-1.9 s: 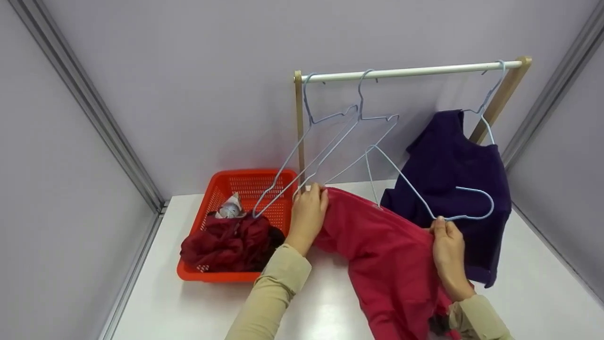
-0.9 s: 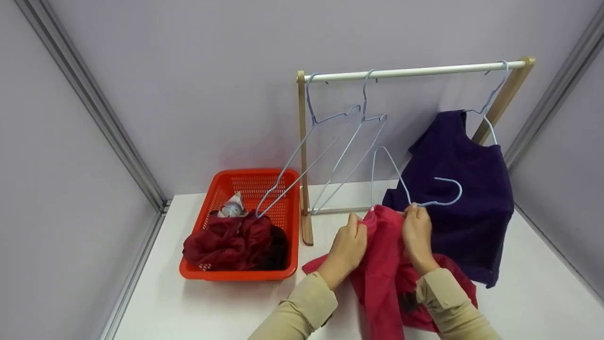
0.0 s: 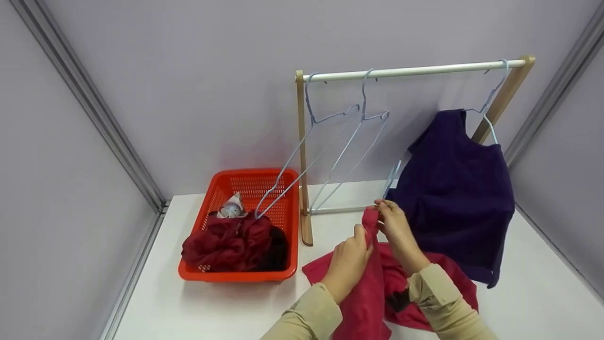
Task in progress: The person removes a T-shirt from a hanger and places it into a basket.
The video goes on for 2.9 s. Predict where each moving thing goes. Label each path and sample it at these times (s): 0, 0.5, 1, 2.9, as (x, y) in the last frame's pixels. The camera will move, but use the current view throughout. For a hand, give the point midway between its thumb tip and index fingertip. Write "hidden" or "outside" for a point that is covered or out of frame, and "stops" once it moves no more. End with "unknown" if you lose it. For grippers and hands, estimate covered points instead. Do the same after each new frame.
light blue wire hanger: (388, 192) (388, 189) (400, 168) (423, 139)
left hand: (367, 237) (361, 233) (354, 236) unknown
right hand: (378, 202) (371, 201) (382, 177) (419, 117)

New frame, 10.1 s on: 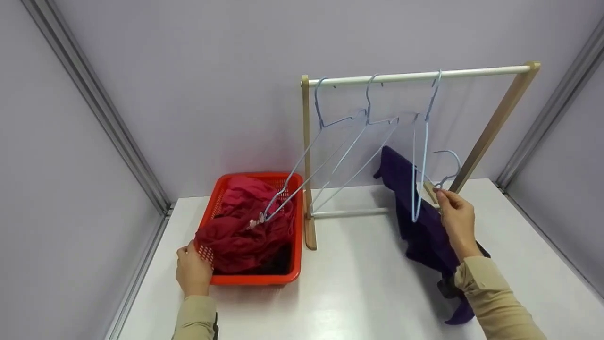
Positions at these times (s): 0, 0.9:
light blue wire hanger: (433, 193) (417, 202)
left hand: (200, 247) (223, 233)
right hand: (434, 188) (422, 199)

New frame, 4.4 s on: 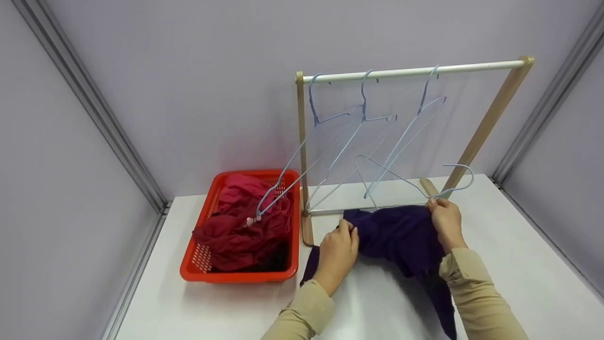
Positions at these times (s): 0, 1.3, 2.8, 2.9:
dark purple T-shirt: (396, 241) (386, 244) (376, 263) hidden
left hand: (354, 228) (360, 233) (338, 248) unknown
right hand: (427, 202) (404, 190) (424, 173) unknown

